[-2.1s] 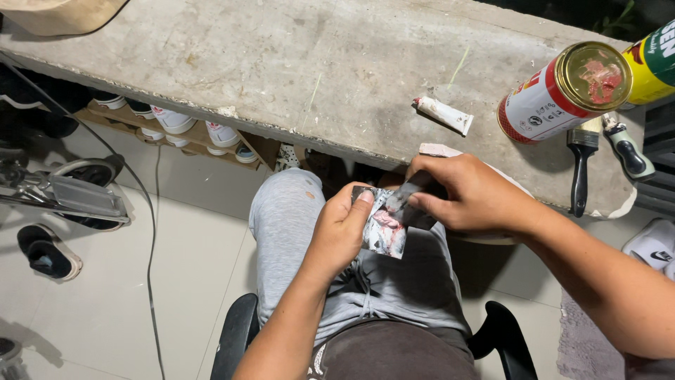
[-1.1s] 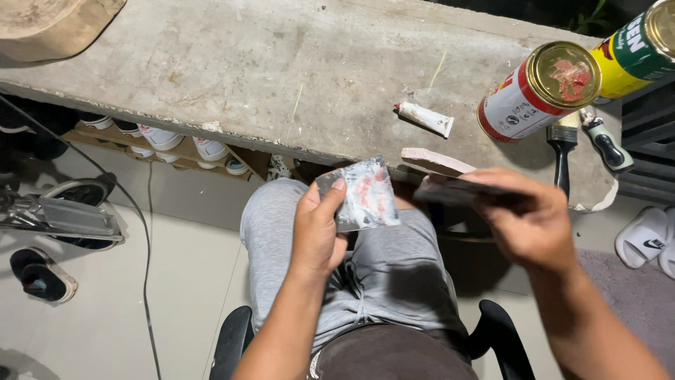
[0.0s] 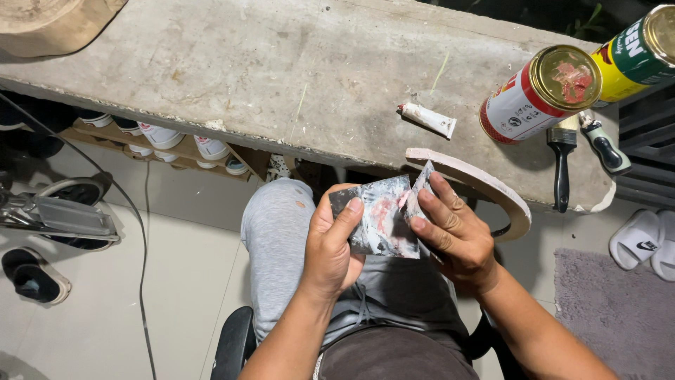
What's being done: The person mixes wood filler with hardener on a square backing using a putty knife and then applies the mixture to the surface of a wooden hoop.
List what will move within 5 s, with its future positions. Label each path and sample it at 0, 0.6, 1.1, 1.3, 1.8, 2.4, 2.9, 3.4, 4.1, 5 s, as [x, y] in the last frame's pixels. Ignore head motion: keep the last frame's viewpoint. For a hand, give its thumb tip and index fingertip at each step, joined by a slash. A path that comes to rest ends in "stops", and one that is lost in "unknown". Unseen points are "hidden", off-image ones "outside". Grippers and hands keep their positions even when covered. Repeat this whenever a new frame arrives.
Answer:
square metal backing with pink filler: [380, 217] [373, 223] [376, 217] [371, 212] [376, 215] [368, 211] [371, 218] [369, 216] [373, 220] [366, 222]
wide metal putty knife: [422, 209] [477, 186] [446, 206] [465, 192] [446, 193] [420, 198] [423, 192] [426, 195] [424, 190] [416, 194]
right hand: [418, 231]/[408, 224] [493, 180]/[498, 156] [451, 194]/[460, 176] [469, 180]/[490, 165] [445, 186]/[458, 164] [439, 232]/[400, 215] [434, 224]/[402, 210] [437, 231]/[407, 220] [434, 223]/[401, 210] [422, 228]/[393, 214]

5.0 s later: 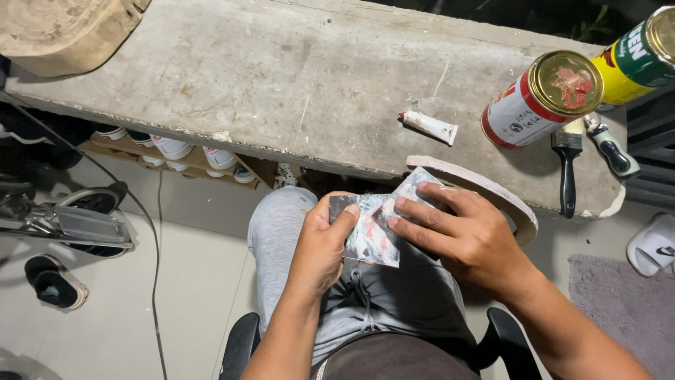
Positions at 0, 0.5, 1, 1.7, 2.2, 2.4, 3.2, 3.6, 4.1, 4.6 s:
square metal backing with pink filler: [368, 228] [355, 222] [352, 224] [357, 224] [356, 221] [358, 222] [358, 211] [356, 216] [360, 231] [358, 224]
wide metal putty knife: [416, 201] [409, 198] [399, 191] [404, 198] [407, 198] [409, 196] [397, 212] [401, 194] [456, 204] [457, 196]
left hand: [356, 206]/[359, 203] [339, 203]/[339, 200] [338, 202]/[339, 196] [342, 204]/[345, 201] [338, 201]/[339, 198] [342, 201]/[344, 198] [340, 200]/[341, 187] [333, 202]/[334, 189] [341, 208]/[343, 197] [338, 204]/[339, 194]
right hand: [422, 234]/[394, 220] [418, 231]/[390, 222] [411, 229]/[381, 215] [412, 232]/[385, 221] [421, 234]/[394, 221] [419, 235]/[394, 221] [408, 255]/[382, 244] [406, 232]/[384, 213] [467, 190]/[463, 160] [464, 186]/[472, 163]

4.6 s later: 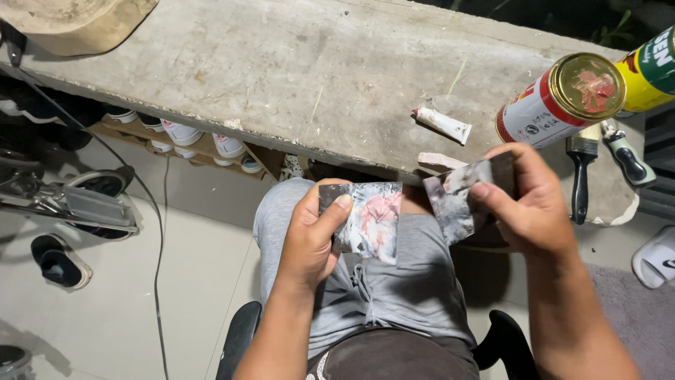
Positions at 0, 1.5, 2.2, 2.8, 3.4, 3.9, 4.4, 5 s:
square metal backing with pink filler: [367, 220] [384, 228] [376, 201] [378, 208] [378, 217] [380, 221] [382, 224] [370, 216]
wide metal putty knife: [468, 196] [426, 204] [455, 200] [420, 207] [468, 198] [467, 193] [452, 202] [415, 214]
left hand: [348, 198]/[350, 189] [373, 209]/[380, 201] [354, 187]/[356, 181] [357, 194]/[357, 184] [357, 198]/[360, 185] [363, 201]/[369, 192] [368, 203]/[375, 200] [358, 198]/[362, 197]
right hand: [476, 187]/[486, 164] [420, 205]/[410, 180] [458, 229]/[468, 205] [423, 235]/[409, 230] [476, 189]/[476, 164] [465, 190]/[472, 161] [446, 206]/[447, 179] [432, 240]/[416, 227]

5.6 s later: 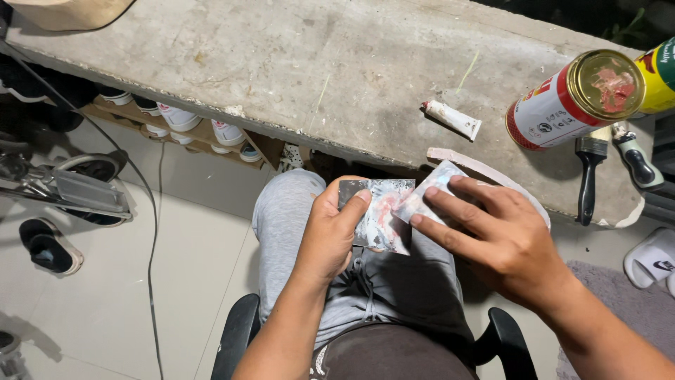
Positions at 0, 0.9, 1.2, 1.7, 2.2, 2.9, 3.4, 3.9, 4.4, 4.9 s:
square metal backing with pink filler: [380, 214] [379, 215] [379, 219] [378, 216] [378, 220] [380, 217] [379, 209] [376, 212] [369, 208] [368, 204]
left hand: [367, 191]/[370, 188] [367, 191]/[369, 189] [370, 194]/[370, 195] [367, 193]/[366, 192] [366, 196]/[364, 196] [367, 195]/[367, 193] [363, 188]/[362, 186] [359, 190]/[360, 184] [353, 191]/[353, 182] [345, 192]/[350, 182]
right hand: [450, 235]/[416, 219] [441, 235]/[408, 221] [443, 232]/[412, 216] [447, 237]/[413, 223] [443, 239]/[410, 222] [446, 239]/[417, 222] [446, 238]/[417, 223] [449, 237]/[411, 222] [441, 248]/[401, 225] [451, 233]/[433, 203]

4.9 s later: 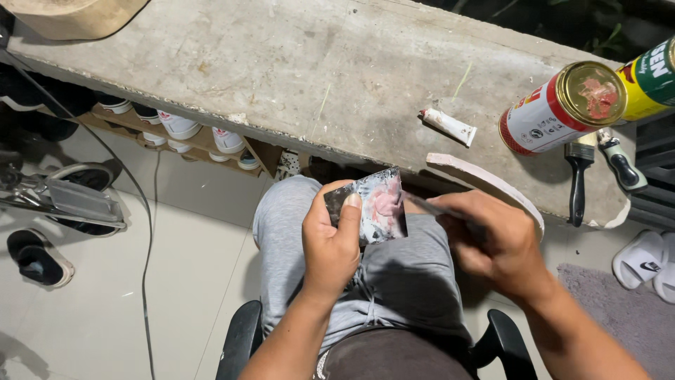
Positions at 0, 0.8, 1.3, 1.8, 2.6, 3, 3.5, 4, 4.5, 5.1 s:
square metal backing with pink filler: [372, 208] [379, 219] [382, 228] [381, 224] [383, 207] [379, 209] [380, 225] [390, 228] [383, 225] [382, 219]
wide metal putty knife: [439, 211] [434, 196] [423, 206] [419, 221] [433, 217] [427, 213] [445, 194] [472, 214] [469, 200] [450, 212]
left hand: [350, 196]/[355, 186] [364, 202]/[371, 193] [369, 207]/[376, 201] [365, 207]/[373, 199] [363, 195]/[364, 186] [361, 196]/[361, 188] [356, 204]/[357, 193] [372, 208]/[374, 198] [368, 204]/[375, 194] [369, 201]/[376, 193]
right hand: [453, 235]/[435, 206] [436, 194]/[435, 176] [419, 204]/[412, 187] [420, 224]/[409, 210] [432, 258]/[419, 239] [434, 240]/[417, 232] [444, 206]/[444, 174] [480, 201]/[477, 179] [468, 195]/[479, 173] [446, 213]/[452, 195]

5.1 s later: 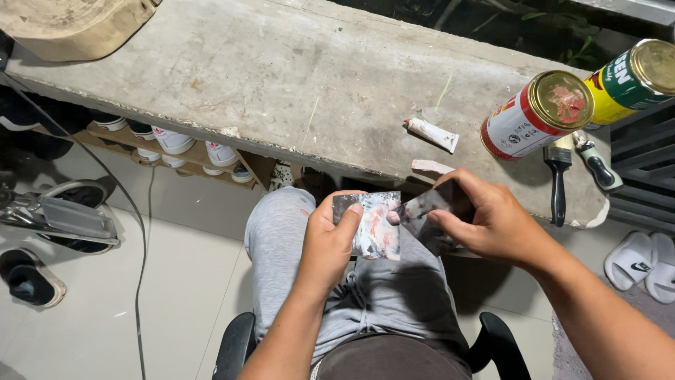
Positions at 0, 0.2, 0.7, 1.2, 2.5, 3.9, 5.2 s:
square metal backing with pink filler: [371, 224] [368, 221] [362, 222] [359, 220] [364, 218] [387, 260] [477, 267]
wide metal putty knife: [436, 215] [421, 219] [414, 214] [410, 218] [407, 223] [586, 237] [503, 264]
curved wooden hoop: [443, 169] [443, 169] [443, 169] [443, 169] [443, 169] [443, 169] [470, 204]
left hand: [358, 207]/[365, 199] [355, 205]/[358, 193] [347, 201]/[349, 196] [343, 204]/[345, 197] [347, 206]/[348, 193] [375, 240]/[376, 232] [482, 254]/[482, 251]
right hand: [432, 216]/[436, 198] [429, 229]/[418, 213] [427, 244]/[396, 230] [419, 247]/[393, 235] [407, 251]/[386, 244] [587, 252]/[552, 242] [503, 270]/[499, 259]

